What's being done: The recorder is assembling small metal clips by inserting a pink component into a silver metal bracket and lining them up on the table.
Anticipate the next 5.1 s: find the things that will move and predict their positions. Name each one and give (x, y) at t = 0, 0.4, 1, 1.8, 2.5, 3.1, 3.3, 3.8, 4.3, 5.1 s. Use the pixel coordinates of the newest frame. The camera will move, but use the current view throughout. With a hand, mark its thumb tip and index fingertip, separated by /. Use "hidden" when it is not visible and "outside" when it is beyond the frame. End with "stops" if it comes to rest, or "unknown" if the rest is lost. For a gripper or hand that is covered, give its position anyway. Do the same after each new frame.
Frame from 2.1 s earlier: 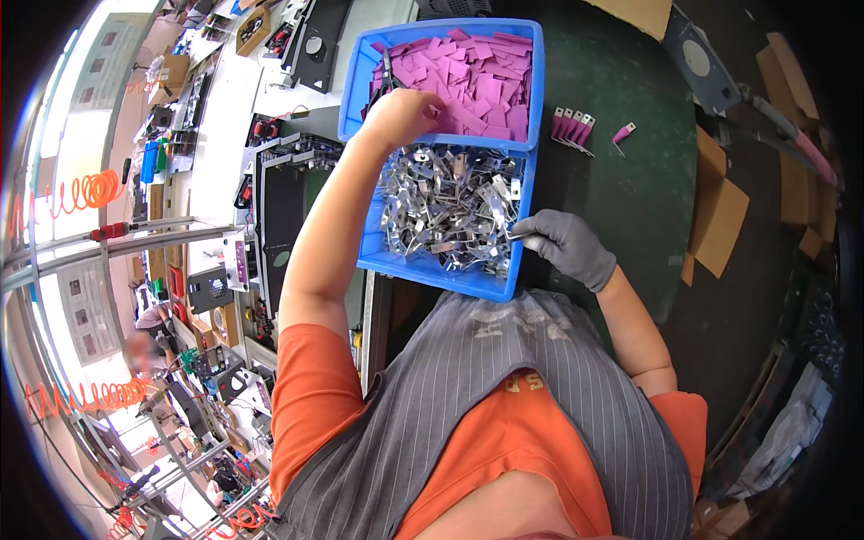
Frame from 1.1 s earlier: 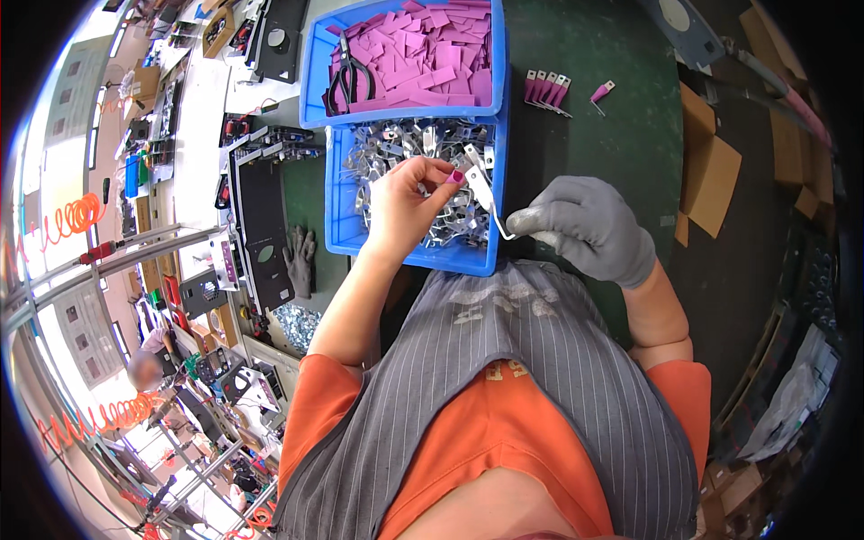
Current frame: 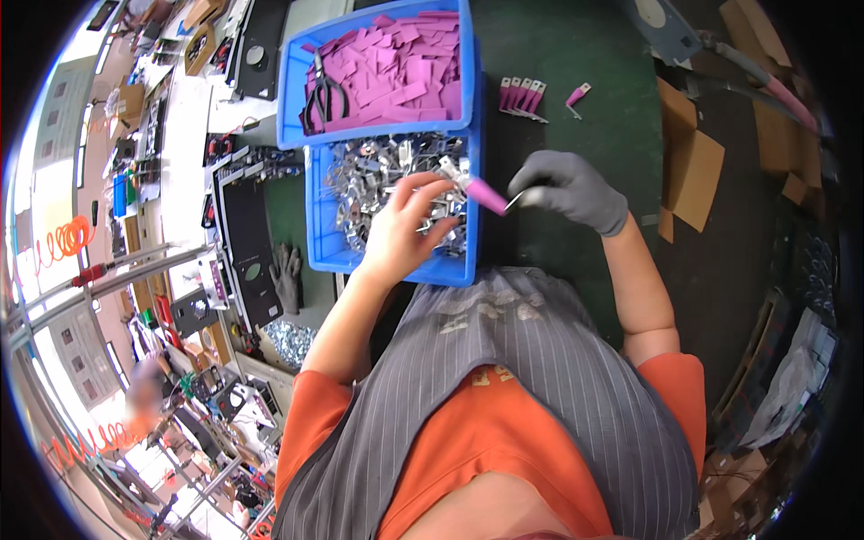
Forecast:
silver metal bracket: (486, 196) (586, 99) (548, 101) stops
pink sleeve: (487, 197) (586, 99) (547, 103) stops
silver metal bracket: hidden hidden hidden (407, 183) (424, 205) (454, 243) (463, 258) (450, 253) (451, 251) (580, 166)
pink sleeve: hidden hidden hidden (378, 87) (397, 211) (417, 231) (426, 246) (418, 249) (445, 250) (579, 165)
left hand: (455, 223)/(455, 190) (451, 242)/(453, 221) (423, 232)/(423, 227) (392, 94)/(389, 83) (409, 212)/(399, 211) (430, 234)/(430, 212) (438, 247)/(441, 229) (435, 254)/(437, 242) (453, 256)/(458, 238) (394, 175)/(393, 164)
right hand: (534, 192)/(525, 180) (596, 121)/(596, 114) (473, 179)/(472, 169) (426, 176)/(413, 165) (456, 204)/(423, 164) (468, 234)/(417, 187) (471, 251)/(416, 212) (492, 241)/(457, 202) (492, 229)/(482, 215) (562, 127)/(562, 109)

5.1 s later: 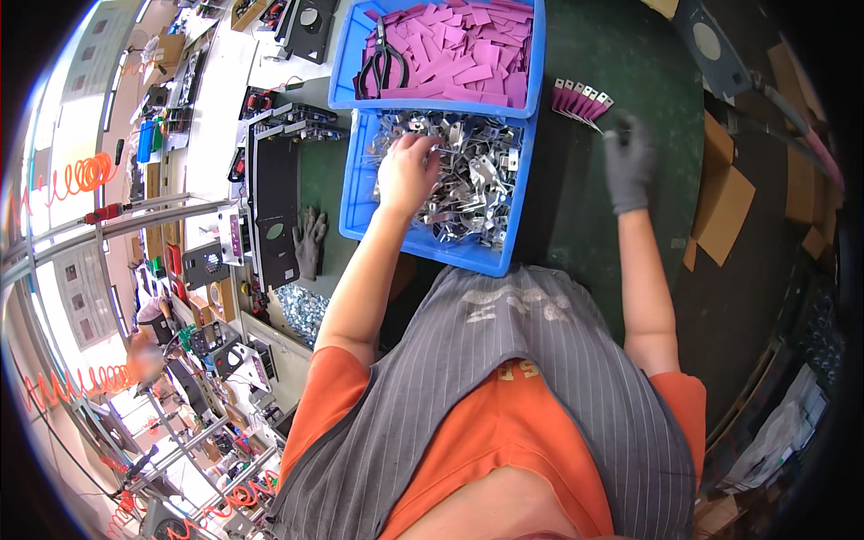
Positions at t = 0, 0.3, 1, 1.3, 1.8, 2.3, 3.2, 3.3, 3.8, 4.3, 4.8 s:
silver metal bracket: (629, 176) (661, 162) (661, 162) (661, 162) (661, 162) (661, 162) (650, 160) (653, 160) (634, 130) (606, 113) (611, 112)
pink sleeve: (628, 176) (661, 162) (661, 162) (661, 162) (661, 162) (661, 162) (650, 160) (653, 160) (634, 130) (606, 113) (611, 112)
silver metal bracket: hidden hidden (488, 190) (522, 196) (520, 213) (512, 230) (602, 110) stops
pink sleeve: hidden hidden (450, 80) (487, 180) (492, 209) (510, 230) (602, 110) stops
left hand: (442, 153)/(442, 142) (436, 112)/(441, 105) (447, 86)/(450, 84) (494, 183)/(483, 182) (498, 221)/(506, 200) (520, 237)/(529, 220) (512, 239)/(520, 214) (512, 239)/(520, 216) (507, 243)/(514, 223) (470, 223)/(471, 215) (443, 186)/(442, 178)
right hand: (613, 137)/(615, 120) (459, 164)/(447, 141) (517, 206)/(503, 183) (574, 215)/(564, 190) (571, 202)/(548, 180) (553, 233)/(548, 218) (666, 137)/(672, 138) (659, 131)/(660, 130) (635, 152)/(636, 143) (602, 129)/(606, 116) (495, 182)/(494, 176)

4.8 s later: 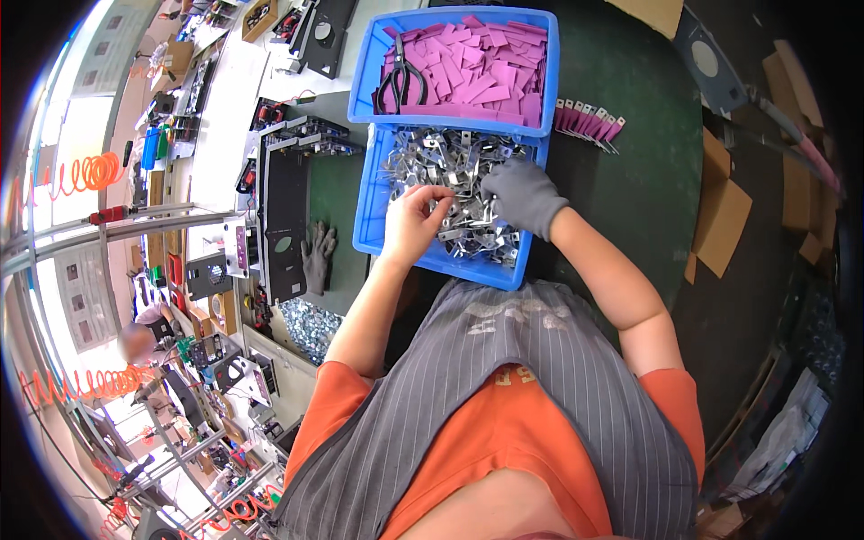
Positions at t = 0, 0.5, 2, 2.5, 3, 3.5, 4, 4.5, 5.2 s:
silver metal bracket: hidden (488, 198) (537, 220) (560, 226) (545, 238) (519, 248) (632, 137) (617, 134) (617, 134)
pink sleeve: hidden hidden (495, 201) (505, 213) (512, 229) (514, 249) (632, 137) (617, 134) (617, 134)
left hand: (456, 203)/(454, 195) (474, 181)/(478, 177) (497, 205)/(488, 202) (504, 222)/(502, 209) (513, 239)/(511, 223) (519, 257)/(520, 242) (496, 251)/(499, 235) (461, 227)/(460, 223) (499, 93)/(495, 83)
right hand: (505, 199)/(504, 194) (509, 198)/(506, 183) (583, 252)/(565, 233) (601, 237)/(587, 212) (585, 229)/(568, 208) (542, 237)/(533, 226) (637, 157)/(640, 153) (537, 192)/(538, 177) (512, 242)/(506, 229)

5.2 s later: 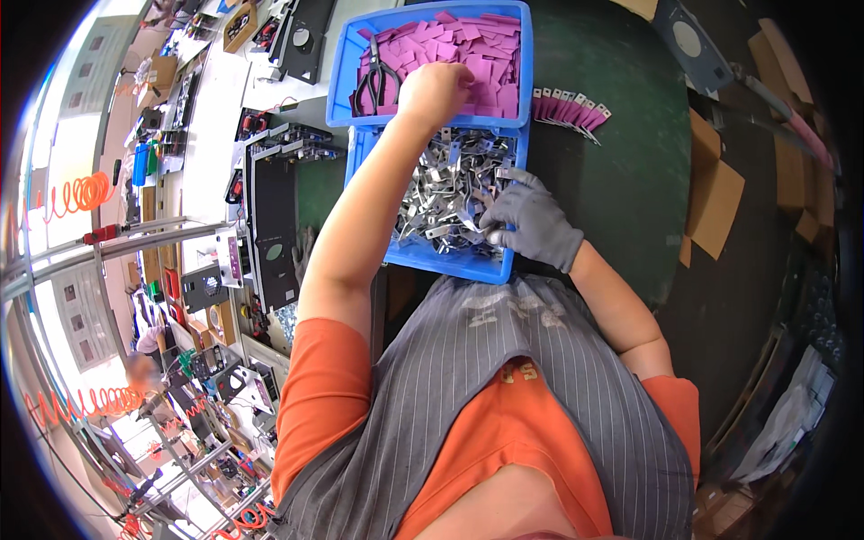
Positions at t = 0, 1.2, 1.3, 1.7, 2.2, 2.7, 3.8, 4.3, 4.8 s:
silver metal bracket: (481, 216) (511, 183) (521, 191) (508, 216) (523, 233) (531, 230) (616, 128) (604, 124) (604, 124)
pink sleeve: hidden (460, 112) (472, 160) (471, 197) (485, 221) (490, 226) (616, 128) (604, 124) (604, 124)
left hand: (476, 89)/(472, 79) (465, 116)/(466, 110) (475, 161)/(473, 156) (479, 203)/(472, 194) (489, 229)/(492, 209) (494, 244)/(498, 219) (474, 230)/(473, 212) (440, 219)/(441, 214) (439, 92)/(425, 87)
right hand: (498, 238)/(492, 225) (548, 218)/(532, 204) (558, 226)/(543, 210) (555, 248)/(542, 241) (573, 235)/(559, 236) (585, 224)/(564, 221) (622, 144)/(622, 140) (528, 163)/(524, 154) (487, 180)/(491, 164)

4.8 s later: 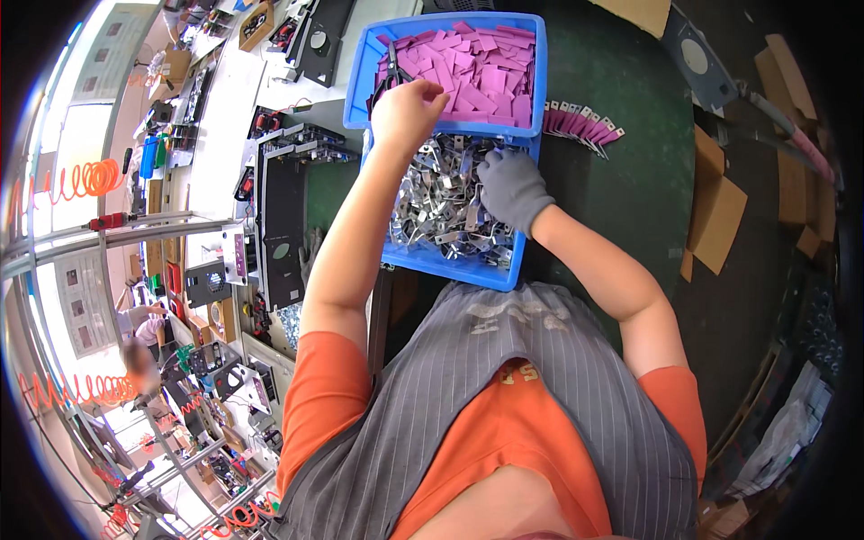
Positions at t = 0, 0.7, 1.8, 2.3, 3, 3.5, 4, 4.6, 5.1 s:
silver metal bracket: hidden (507, 204) (547, 247) (578, 148) (614, 138) stops
pink sleeve: hidden (468, 148) (514, 242) (579, 150) (614, 138) stops
silver metal bracket: hidden hidden hidden hidden hidden hidden hidden (494, 209) (516, 215)
pink sleeve: hidden hidden hidden hidden hidden hidden (481, 97) (469, 158) (474, 204)
left hand: (453, 99)/(440, 94) (463, 144)/(471, 149) (517, 256)/(522, 235) (490, 223)/(488, 193) (455, 234)/(454, 228) (442, 159)/(442, 152) (481, 102)/(491, 88) (466, 159)/(463, 159) (477, 209)/(470, 202)
right hand: (496, 188)/(500, 173) (536, 209)/(518, 195) (594, 238)/(578, 242) (607, 179)/(604, 167) (559, 173)/(562, 165) (477, 217)/(478, 213) (493, 230)/(473, 213) (506, 222)/(488, 194) (576, 225)/(561, 210)

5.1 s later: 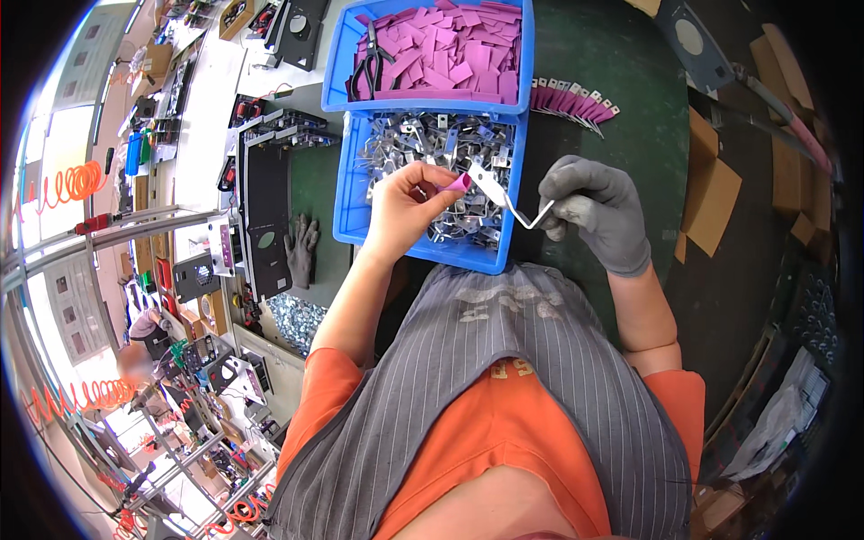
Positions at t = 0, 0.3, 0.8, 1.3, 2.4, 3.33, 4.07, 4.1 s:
silver metal bracket: (501, 197) (510, 209) (580, 122) (608, 116) stops
pink sleeve: (458, 185) (479, 204) (580, 123) (608, 116) stops
silver metal bracket: hidden hidden hidden hidden (455, 199) (518, 214) (569, 159) (592, 139)
pink sleeve: hidden hidden hidden hidden (441, 82) (492, 194) (569, 159) (592, 140)
left hand: (462, 190)/(455, 183) (477, 212)/(480, 190) (473, 201)/(469, 168) (460, 217)/(459, 199) (443, 89)/(445, 78) (491, 199)/(483, 189) (488, 215)/(486, 201) (475, 209)/(474, 196)
right hand: (566, 206)/(550, 191) (558, 196)/(539, 182) (595, 157)/(594, 148) (604, 137)/(610, 132) (474, 202)/(457, 189) (563, 256)/(549, 244) (595, 172)/(592, 168) (609, 159)/(608, 155)

